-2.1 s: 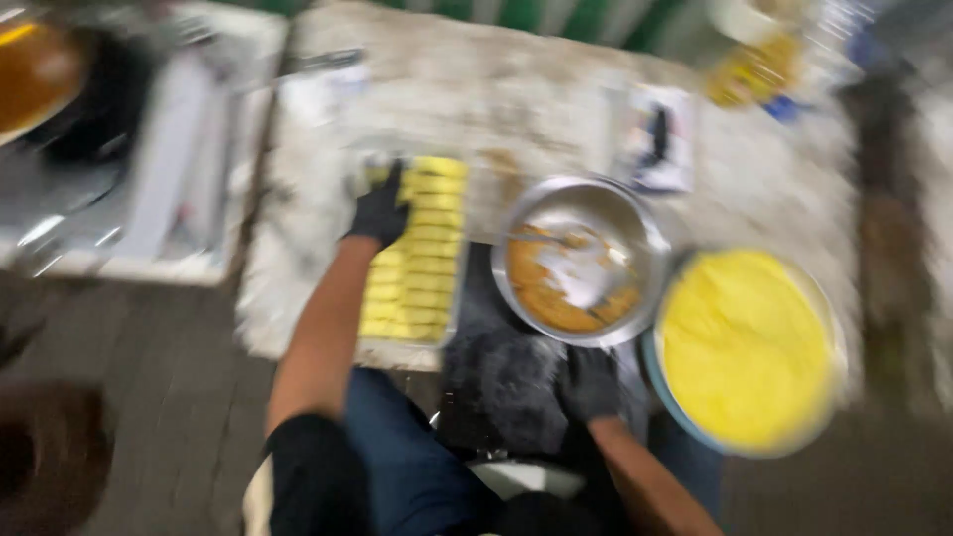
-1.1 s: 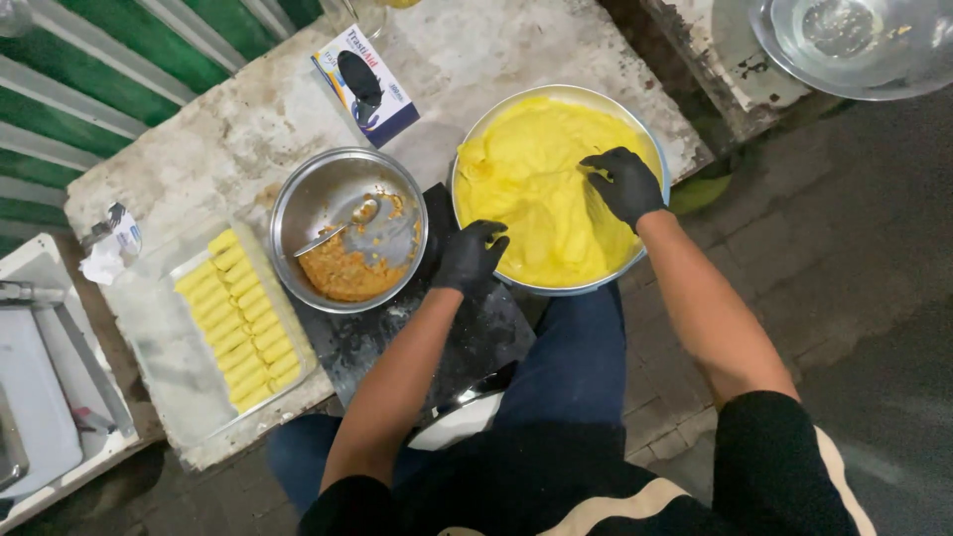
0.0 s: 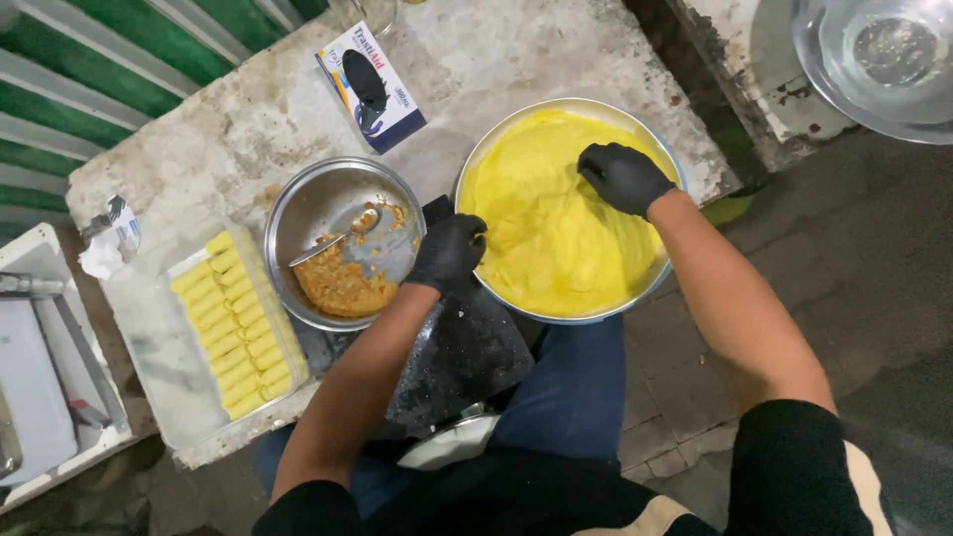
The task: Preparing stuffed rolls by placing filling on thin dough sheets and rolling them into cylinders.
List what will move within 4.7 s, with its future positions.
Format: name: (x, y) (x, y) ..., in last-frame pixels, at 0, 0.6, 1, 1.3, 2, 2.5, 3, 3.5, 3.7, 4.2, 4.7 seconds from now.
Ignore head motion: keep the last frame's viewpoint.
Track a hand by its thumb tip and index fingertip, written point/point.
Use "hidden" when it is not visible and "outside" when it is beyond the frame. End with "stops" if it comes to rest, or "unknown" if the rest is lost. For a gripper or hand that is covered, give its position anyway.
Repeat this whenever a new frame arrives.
thin yellow dough sheet: (554, 216) (542, 227) (539, 223) (537, 225) (540, 215) (534, 193) (541, 151) (595, 88) (569, 156) (416, 390) (388, 367)
left hand: (483, 241)/(485, 229) (520, 216)/(519, 211) (525, 207)/(523, 179) (521, 195)/(518, 191) (524, 194)/(520, 184) (519, 159)/(518, 150) (505, 145)/(505, 135) (550, 69)/(562, 56) (509, 143)/(520, 137) (376, 377)/(378, 368) (387, 408)/(387, 399)
right hand: (583, 175)/(586, 169) (536, 216)/(541, 207) (539, 188)/(543, 186) (538, 194)/(539, 185) (532, 177)/(534, 172) (540, 178)/(540, 167) (561, 122)/(550, 114) (636, 78)/(624, 60) (612, 133)/(593, 121) (430, 355)/(424, 346) (426, 403)/(416, 392)

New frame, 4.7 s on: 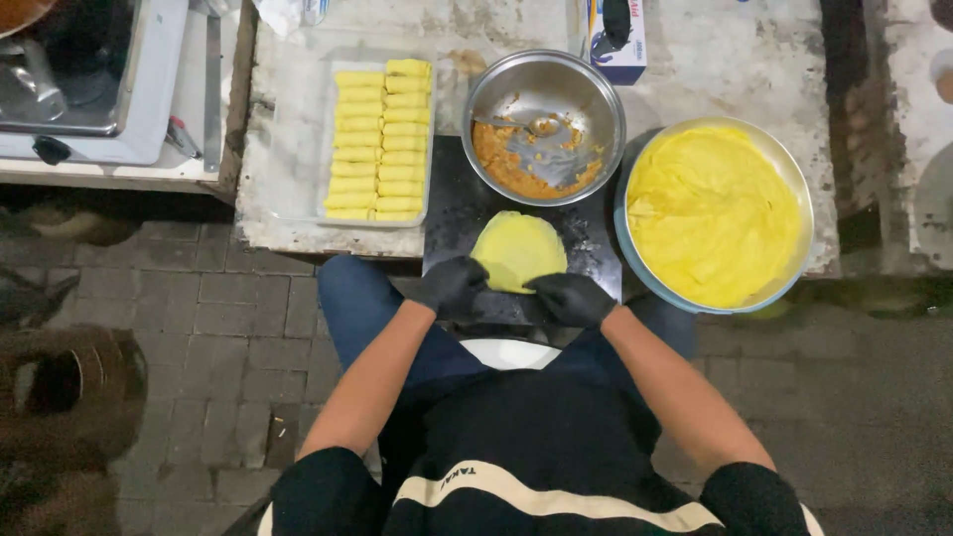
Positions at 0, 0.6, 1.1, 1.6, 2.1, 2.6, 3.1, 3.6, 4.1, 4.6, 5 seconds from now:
portion of orange filling: hidden hidden hidden hidden hidden (539, 199) (539, 202) (546, 201) (548, 203) (562, 222) (522, 278)
left hand: (490, 286)/(487, 281) (445, 366)/(442, 380) (483, 338)/(464, 341) (511, 278)/(506, 272) (483, 283)/(479, 271) (521, 247)/(516, 218) (534, 217)/(534, 214) (534, 224)/(530, 216) (537, 221)/(533, 215) (513, 225)/(512, 213) (514, 279)/(518, 270)
right hand: (536, 297)/(527, 285) (581, 285)/(575, 277) (637, 314)/(634, 303) unknown

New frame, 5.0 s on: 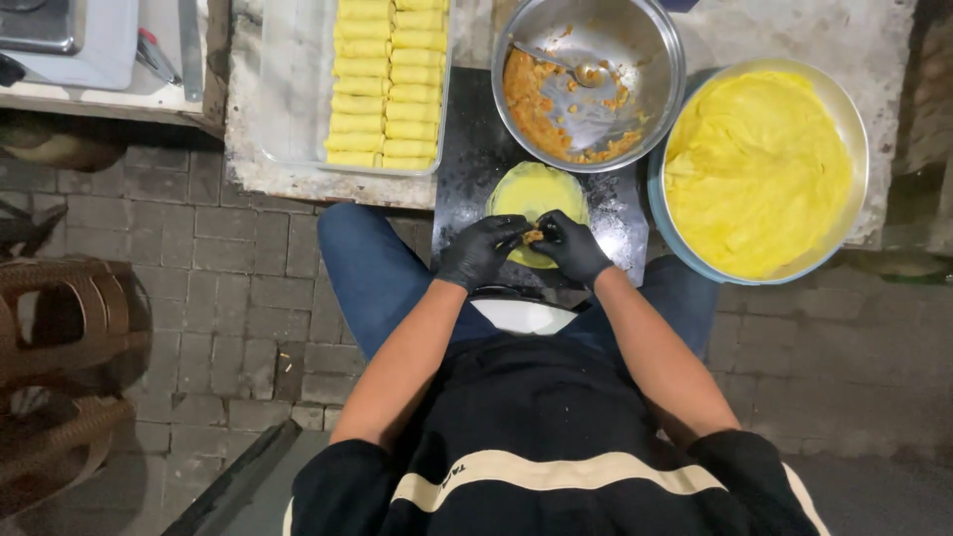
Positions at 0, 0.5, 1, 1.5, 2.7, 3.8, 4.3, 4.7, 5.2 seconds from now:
portion of orange filling: (532, 235) (535, 242) (537, 247) (535, 246) (538, 243) (542, 247) (540, 245) (535, 245) (544, 250)
left hand: (523, 237)/(529, 228) (531, 239)/(530, 239) (534, 255)/(536, 231) (536, 251)/(536, 240) (533, 249)/(532, 233) (529, 250)/(530, 242) (518, 250)/(522, 238) (519, 238)/(522, 231) (544, 257)/(546, 242)
right hand: (529, 245)/(535, 224) (537, 242)/(535, 229) (535, 256)/(538, 232) (541, 253)/(542, 243) (551, 257)/(549, 244) (561, 158)/(567, 139) (570, 148)/(575, 126) (559, 245)/(556, 234) (555, 248)/(557, 230)

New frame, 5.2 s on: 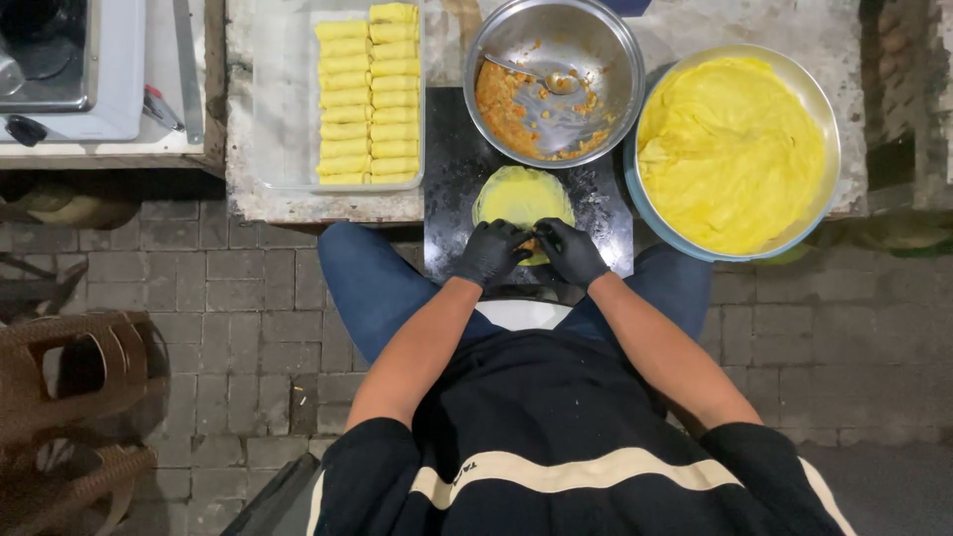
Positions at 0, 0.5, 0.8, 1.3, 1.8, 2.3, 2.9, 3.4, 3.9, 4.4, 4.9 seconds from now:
left hand: (530, 251)/(531, 238) (529, 256)/(531, 234) (530, 253)/(530, 240) (510, 270)/(506, 263) (515, 258)/(507, 250) (510, 231)/(506, 226) (515, 249)/(512, 229) (511, 228)/(510, 222) (519, 240)/(521, 218) (520, 243)/(523, 225) (503, 243)/(506, 221)
right hand: (539, 241)/(538, 223) (531, 252)/(528, 237) (536, 255)/(537, 237) (548, 256)/(542, 238) (531, 264)/(532, 235) (545, 230)/(545, 217) (523, 237)/(523, 224) (526, 253)/(521, 233) (529, 236)/(525, 218) (533, 241)/(526, 221) (568, 243)/(572, 230)

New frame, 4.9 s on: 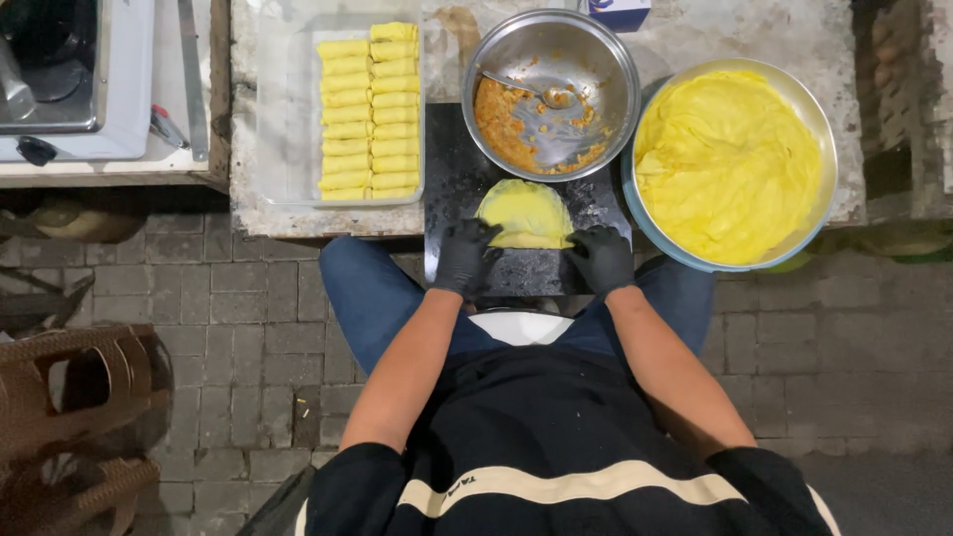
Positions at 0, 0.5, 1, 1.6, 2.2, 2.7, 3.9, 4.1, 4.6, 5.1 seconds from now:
left hand: (502, 253)/(505, 231) (525, 252)/(532, 230) (488, 253)/(483, 242) (523, 249)/(522, 240) (526, 246)/(523, 239) (520, 228)/(526, 207) (513, 219)/(513, 204) (511, 205)/(509, 197) (510, 215)/(510, 205) (513, 245)/(512, 226)
right hand: (567, 252)/(571, 238) (545, 238)/(550, 232) (532, 248)/(526, 236) (534, 250)/(526, 233) (526, 242)/(516, 210) (527, 233)/(545, 198) (532, 221)/(537, 210) (532, 217)/(534, 203) (531, 206)/(532, 183) (529, 232)/(531, 217)

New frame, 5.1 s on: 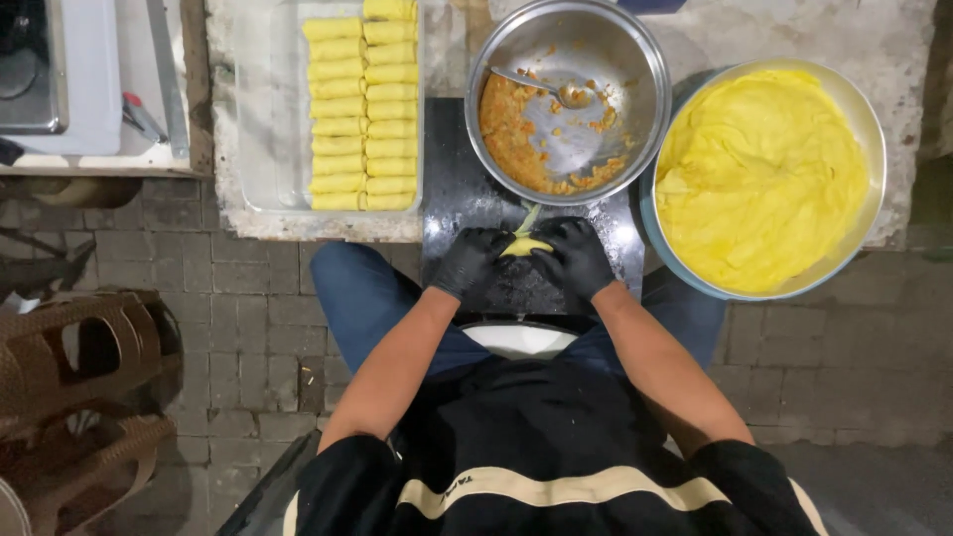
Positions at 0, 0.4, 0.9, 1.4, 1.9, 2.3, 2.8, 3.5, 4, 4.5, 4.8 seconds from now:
thin yellow dough sheet: (526, 244) (522, 239) (525, 230) (526, 216) (534, 216) (544, 214) (533, 243) (337, 61) (350, 6) outside outside
left hand: (515, 256)/(515, 237) (504, 237)/(500, 228) (509, 237)/(510, 223) (513, 215)/(515, 202) (522, 222)/(521, 203) (526, 233)/(528, 212) (536, 233)/(534, 218) (341, 74)/(331, 53) outside outside outside
right hand: (532, 252)/(535, 236) (538, 229)/(547, 219) (530, 235)/(530, 223) (533, 238)/(536, 218) (542, 224)/(547, 211) (548, 222)/(553, 206) (527, 255)/(532, 219) (469, 220)/(470, 182) (470, 208)/(469, 177) stops

